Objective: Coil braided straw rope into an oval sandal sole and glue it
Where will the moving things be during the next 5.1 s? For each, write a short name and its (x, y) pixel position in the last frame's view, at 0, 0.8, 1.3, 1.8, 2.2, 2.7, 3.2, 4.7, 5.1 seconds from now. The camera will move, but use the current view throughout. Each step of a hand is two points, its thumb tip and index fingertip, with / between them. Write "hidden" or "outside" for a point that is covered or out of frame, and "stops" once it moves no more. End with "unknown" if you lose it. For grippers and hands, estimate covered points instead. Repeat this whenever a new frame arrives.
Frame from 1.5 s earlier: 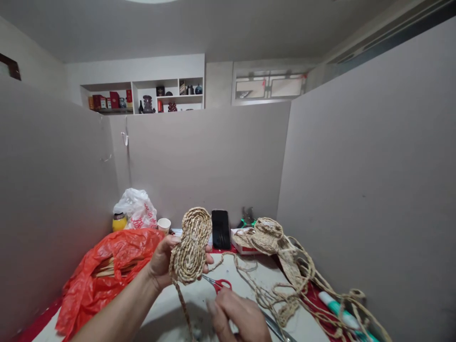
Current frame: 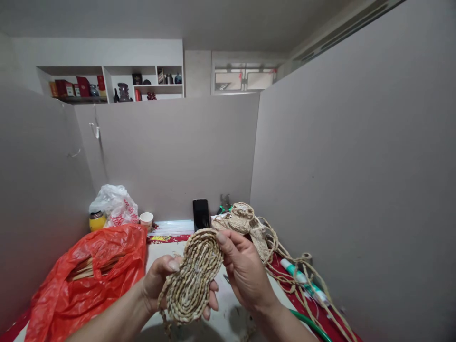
coiled straw rope sole with loose tail: (195, 276) (196, 276) (200, 282) (200, 288) (201, 285) (195, 274) (191, 269) (199, 275) (201, 276)
left hand: (176, 269)/(211, 287) (176, 272)/(214, 291) (180, 280)/(219, 292) (179, 290)/(217, 288) (182, 289)/(221, 297) (177, 273)/(215, 286) (174, 265)/(212, 277) (179, 276)/(218, 285) (184, 275)/(221, 285)
right hand: (218, 234)/(217, 245) (227, 236)/(209, 239) (232, 227)/(208, 234) (212, 245)/(209, 265) (214, 243)/(200, 254) (222, 235)/(202, 239) (216, 236)/(206, 254) (228, 229)/(205, 230) (224, 234)/(203, 227)

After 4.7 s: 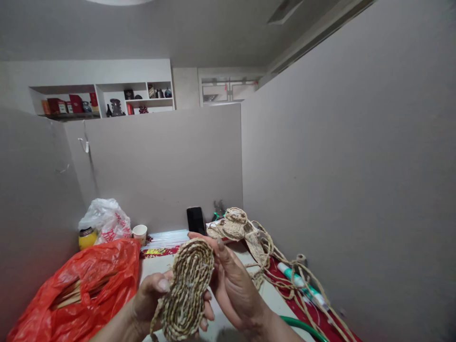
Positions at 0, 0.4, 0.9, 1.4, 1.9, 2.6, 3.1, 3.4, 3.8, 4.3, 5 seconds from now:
coiled straw rope sole with loose tail: (187, 288) (189, 289) (183, 275) (154, 233) (157, 236) (158, 243) (158, 258) (156, 269) (158, 272) (162, 280) (162, 281)
left hand: (168, 291)/(208, 298) (172, 290)/(212, 298) (167, 275)/(201, 276) (147, 239)/(161, 223) (150, 239)/(165, 226) (149, 235)/(172, 237) (150, 245)/(167, 248) (148, 255)/(167, 257) (151, 258)/(167, 263) (156, 263)/(176, 275) (157, 261)/(175, 278)
right hand: (214, 236)/(193, 239) (209, 241)/(191, 236) (207, 236)/(193, 236) (158, 299)/(157, 284) (173, 284)/(169, 288) (170, 286)/(175, 292) (173, 287)/(174, 287) (173, 296)/(179, 304) (175, 294)/(177, 303) (183, 295)/(177, 296) (183, 289)/(176, 292)

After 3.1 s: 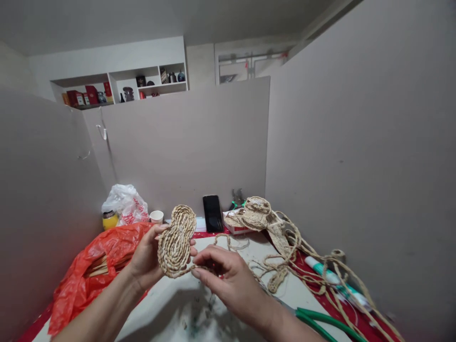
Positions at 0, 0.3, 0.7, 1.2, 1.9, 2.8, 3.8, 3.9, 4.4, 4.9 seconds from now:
coiled straw rope sole with loose tail: (177, 241) (175, 251) (177, 254) (182, 262) (181, 262) (183, 271) (202, 273) (195, 280) (182, 263) (180, 258)
left hand: (169, 228)/(186, 232) (167, 238)/(186, 241) (169, 241)/(186, 246) (175, 246)/(196, 259) (175, 244)/(195, 261) (181, 245)/(199, 273) (188, 267)/(194, 244) (193, 281)/(205, 262) (186, 260)/(192, 251) (185, 256)/(185, 247)
right hand: (194, 270)/(194, 270) (193, 277)/(199, 286) (195, 276)/(197, 285) (203, 278)/(197, 278) (203, 272)/(196, 274) (203, 286)/(190, 250) (216, 271)/(194, 260) (208, 280)/(188, 269) (195, 262)/(199, 267) (200, 267)/(197, 260)

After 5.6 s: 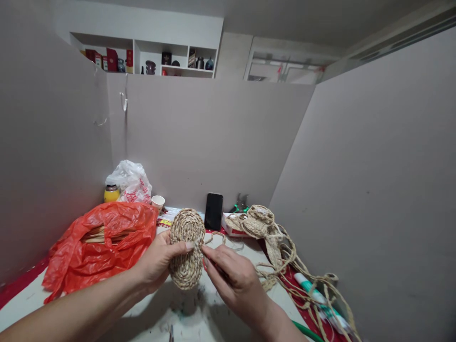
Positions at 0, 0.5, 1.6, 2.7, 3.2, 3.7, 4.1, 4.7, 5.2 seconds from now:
coiled straw rope sole with loose tail: (187, 249) (188, 250) (178, 241) (180, 260) (180, 258) (176, 259) (179, 257) (178, 249) (170, 236)
woven straw sandal with straps: (256, 221) (256, 221) (256, 221) (251, 220) (215, 246) (188, 248) (185, 250) (232, 228) (216, 238)
left hand: (195, 245)/(196, 239) (192, 253)/(201, 237) (180, 232)/(193, 227) (183, 239)/(190, 242) (180, 229)/(195, 236) (171, 222)/(195, 225) (171, 222)/(192, 227) (167, 220)/(189, 228) (159, 206)/(183, 213)
right hand: (209, 263)/(198, 251) (208, 262)/(197, 250) (195, 272)/(189, 251) (261, 225)/(264, 221) (236, 250)/(231, 247) (204, 256)/(199, 252) (198, 267)/(191, 263) (242, 235)/(241, 231) (198, 271)/(195, 258)

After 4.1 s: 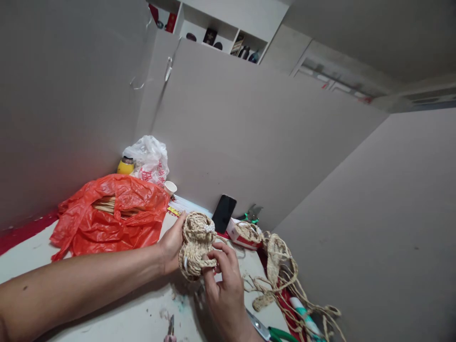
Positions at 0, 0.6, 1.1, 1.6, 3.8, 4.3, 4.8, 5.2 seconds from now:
coiled straw rope sole with loose tail: (192, 249) (193, 241) (197, 229) (198, 219) hidden outside (217, 135) (222, 229)
woven straw sandal with straps: (199, 244) (248, 235) (228, 239) (228, 239) (228, 239) (205, 270) (224, 260) (287, 282)
left hand: (190, 212)/(212, 223) (187, 208)/(208, 223) (189, 193)/(215, 209) (189, 186)/(211, 194) unknown
right hand: (212, 265)/(205, 259) (261, 245)/(257, 240) (221, 273)/(214, 257) (218, 279)/(212, 251) unknown

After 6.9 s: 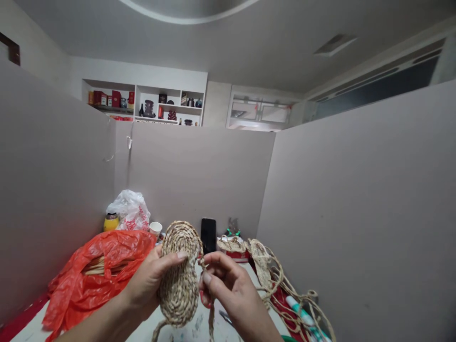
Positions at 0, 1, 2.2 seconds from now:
coiled straw rope sole with loose tail: (180, 273) (159, 248) (163, 259)
left hand: (188, 254)/(191, 256) (157, 252)/(169, 249) (164, 290)/(171, 284)
right hand: (202, 270)/(202, 265) (200, 256)/(199, 242) (185, 266)/(185, 278)

